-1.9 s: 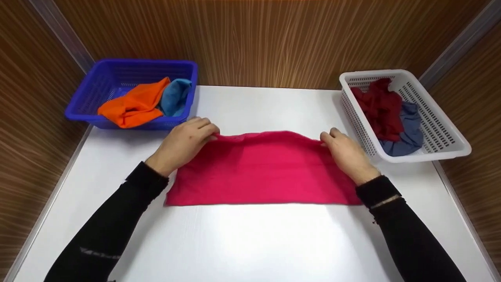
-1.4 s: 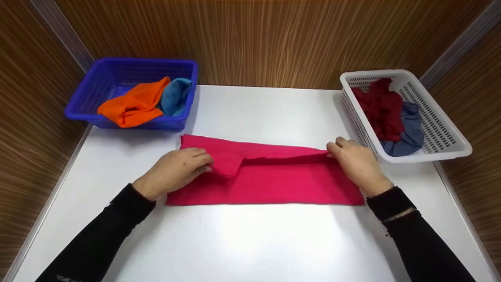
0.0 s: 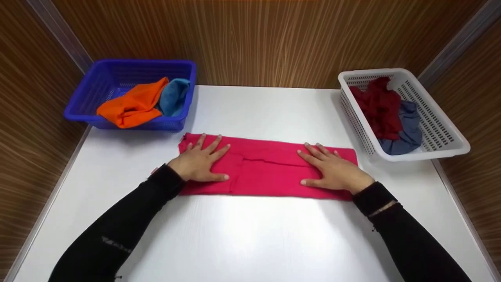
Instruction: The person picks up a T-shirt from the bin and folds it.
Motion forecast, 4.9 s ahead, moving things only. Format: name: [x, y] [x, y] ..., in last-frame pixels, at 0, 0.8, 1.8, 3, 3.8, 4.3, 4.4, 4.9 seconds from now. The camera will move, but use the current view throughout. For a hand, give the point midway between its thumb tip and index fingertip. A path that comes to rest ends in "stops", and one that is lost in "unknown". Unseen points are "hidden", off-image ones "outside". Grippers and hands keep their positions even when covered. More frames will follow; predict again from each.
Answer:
pink T-shirt: [268, 168] [270, 148] [263, 143] [270, 166] [267, 165] [263, 164] [263, 162] [266, 159]
left hand: [233, 159] [237, 131] [257, 138] [262, 140] [265, 138] [265, 133] unknown
right hand: [304, 165] [303, 149] [276, 156] [275, 167] [270, 168] [268, 163] [268, 160] [276, 164]

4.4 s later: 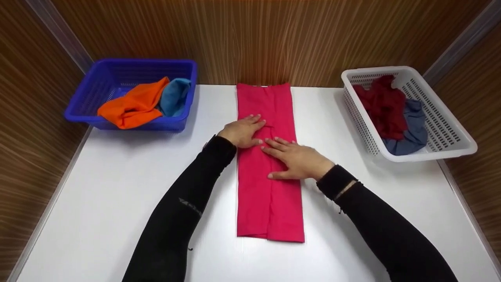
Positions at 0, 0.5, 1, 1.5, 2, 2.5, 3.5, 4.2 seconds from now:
pink T-shirt: [265, 163] [268, 160] [268, 160] [270, 158] [269, 157] [268, 135] [268, 132] [266, 128]
right hand: [270, 161] [278, 165] [292, 193] [303, 206] [301, 204] [301, 160] [293, 120] [272, 136]

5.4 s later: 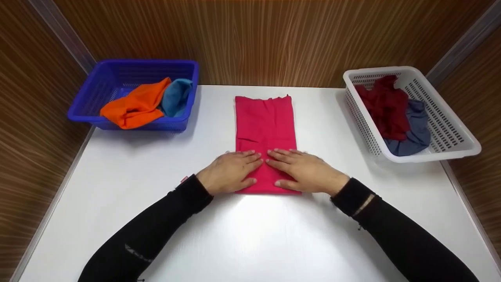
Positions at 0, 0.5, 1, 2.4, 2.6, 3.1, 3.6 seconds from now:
left hand: [263, 170] [261, 179] [260, 171] [252, 114] [251, 115] [262, 122] [268, 148]
right hand: [276, 172] [282, 179] [287, 171] [292, 116] [291, 116] [284, 119] [273, 145]

